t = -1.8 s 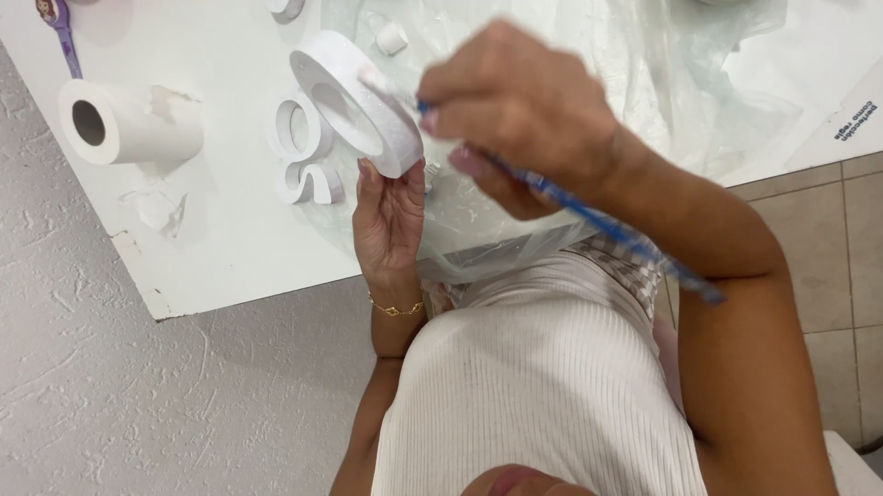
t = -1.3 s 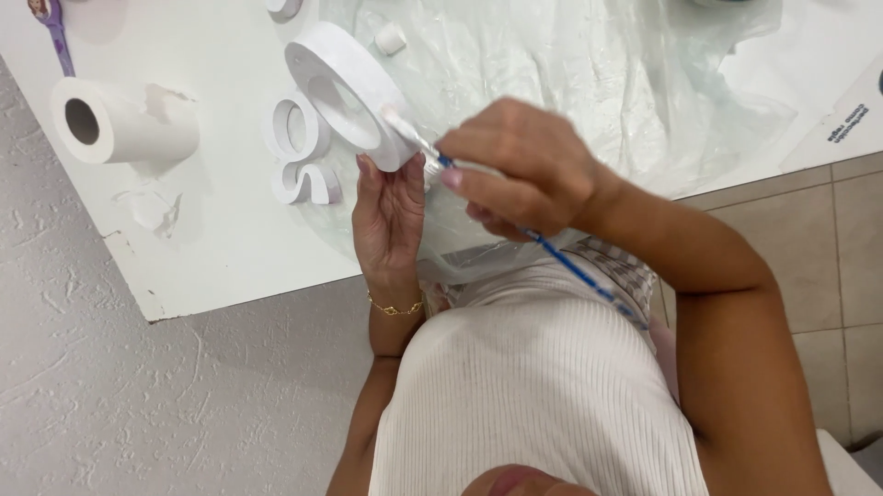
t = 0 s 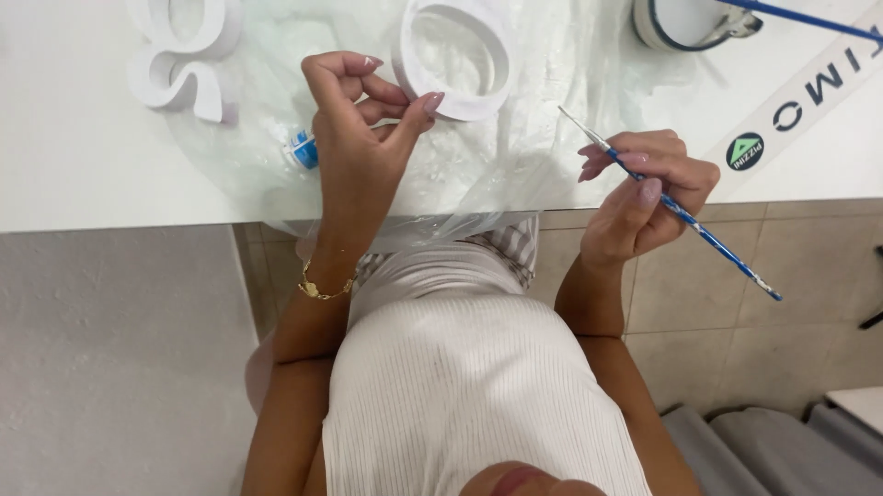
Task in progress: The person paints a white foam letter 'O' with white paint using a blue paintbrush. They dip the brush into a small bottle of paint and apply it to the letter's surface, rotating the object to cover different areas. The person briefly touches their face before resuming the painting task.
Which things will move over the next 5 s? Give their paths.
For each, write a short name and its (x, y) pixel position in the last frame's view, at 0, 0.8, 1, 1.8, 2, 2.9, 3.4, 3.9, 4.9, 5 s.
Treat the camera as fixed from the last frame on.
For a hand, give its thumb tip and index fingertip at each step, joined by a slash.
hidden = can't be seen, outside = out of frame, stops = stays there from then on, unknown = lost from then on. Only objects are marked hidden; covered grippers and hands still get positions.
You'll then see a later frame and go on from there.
white foam letter O: (453, 55) (414, 66) stops
blue paintbrush: (669, 203) (529, 138) (484, 67) (547, 147) (574, 159) (514, 174) (482, 202) (506, 153) (567, 152) (570, 150)
small white paint bottle with blue label: (302, 149) (302, 149) (302, 149) hidden hidden (327, 151) (314, 184) (297, 162) (292, 156) (292, 156)
right hand: (654, 176)/(638, 160) (454, 141)/(475, 129) (447, 115)/(418, 87) (497, 142)/(508, 123) (524, 149)/(533, 130) (495, 161)/(474, 153) (451, 196)/(445, 190) (505, 145)/(491, 143) (546, 135)/(537, 130) (547, 135)/(546, 130)

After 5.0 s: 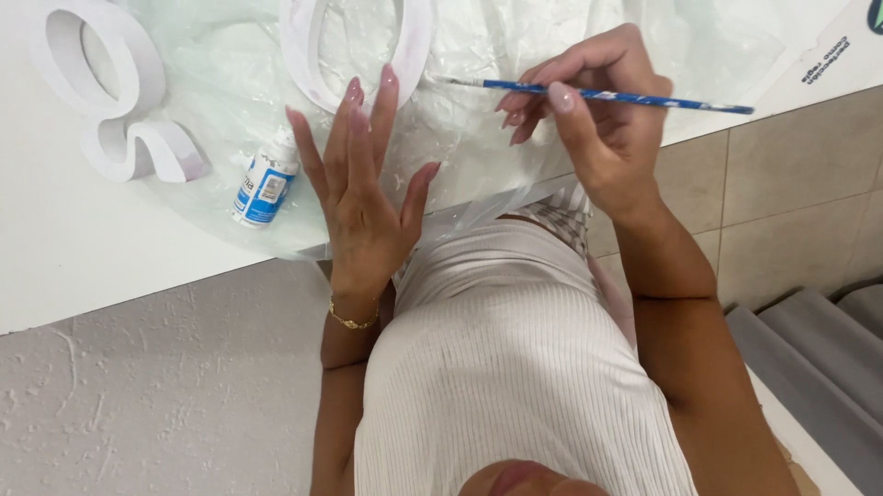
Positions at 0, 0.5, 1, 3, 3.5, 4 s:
blue paintbrush: (593, 94) outside (525, 5) hidden outside outside
left hand: (435, 159)/(364, 114) (441, 193)/(382, 154) (426, 186)/(370, 142) (427, 183)/(381, 132) stops
right hand: (554, 83)/(553, 71) outside (475, 13)/(474, 25) unknown

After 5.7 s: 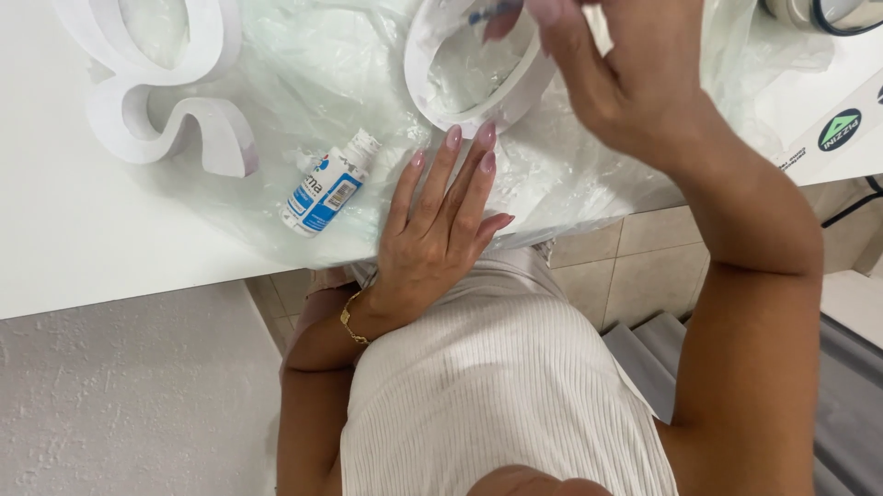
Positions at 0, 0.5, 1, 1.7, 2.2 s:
blue paintbrush: hidden hidden (696, 45) (693, 101) (688, 113)

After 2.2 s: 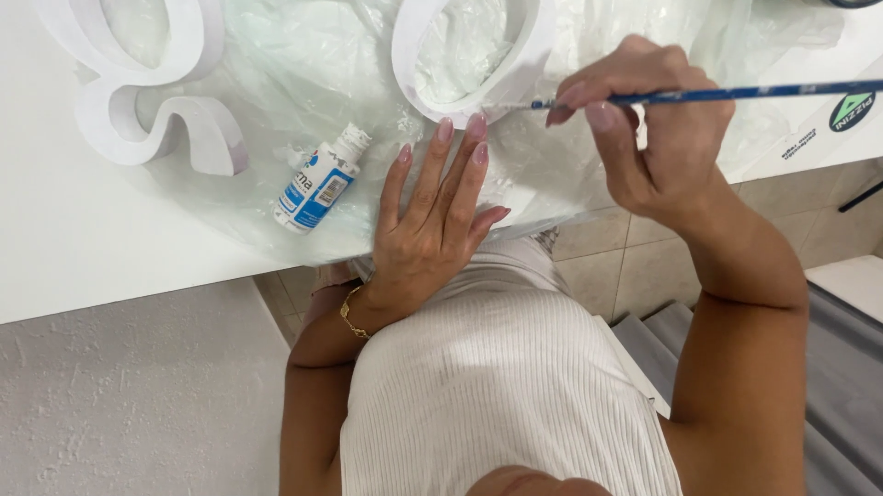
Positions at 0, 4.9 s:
right hand: (594, 96)/(571, 88) outside

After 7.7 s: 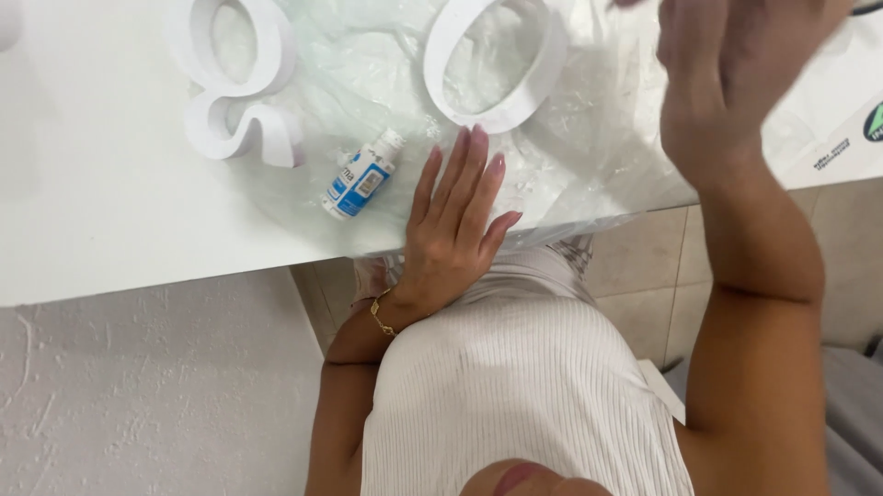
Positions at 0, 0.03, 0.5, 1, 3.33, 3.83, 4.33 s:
blue paintbrush: hidden hidden (615, 145) (594, 155) hidden hidden hidden
small white paint bottle with blue label: (360, 178) (360, 178) (357, 189) (376, 208) (489, 182) stops
left hand: (520, 207)/(501, 163) (508, 211)/(490, 171) (366, 197)/(338, 183) (380, 216)/(361, 217) (475, 182)/(494, 190) stops

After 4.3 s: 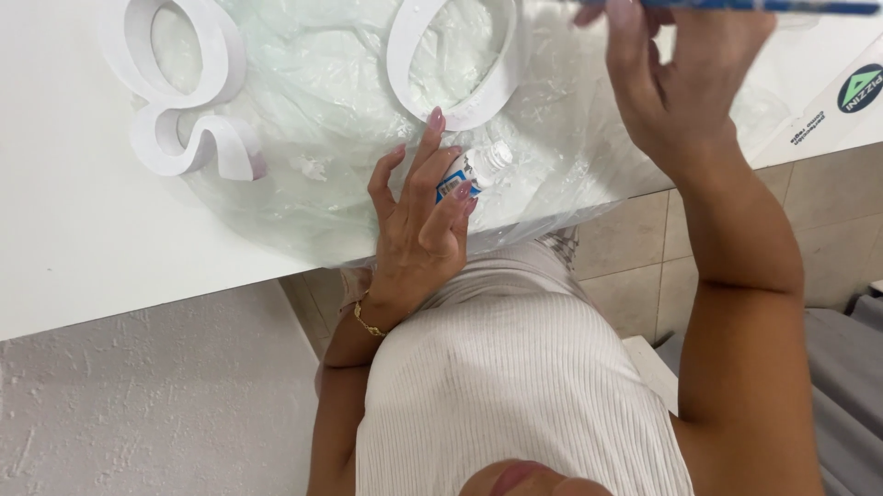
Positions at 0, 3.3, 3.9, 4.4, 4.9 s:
small white paint bottle with blue label: (464, 178) (462, 176) (471, 169) (474, 169) (396, 204)
left hand: (454, 181)/(469, 186) (458, 177)/(470, 184) (466, 186)/(476, 178) (467, 186)/(476, 178) (392, 217)/(362, 218)

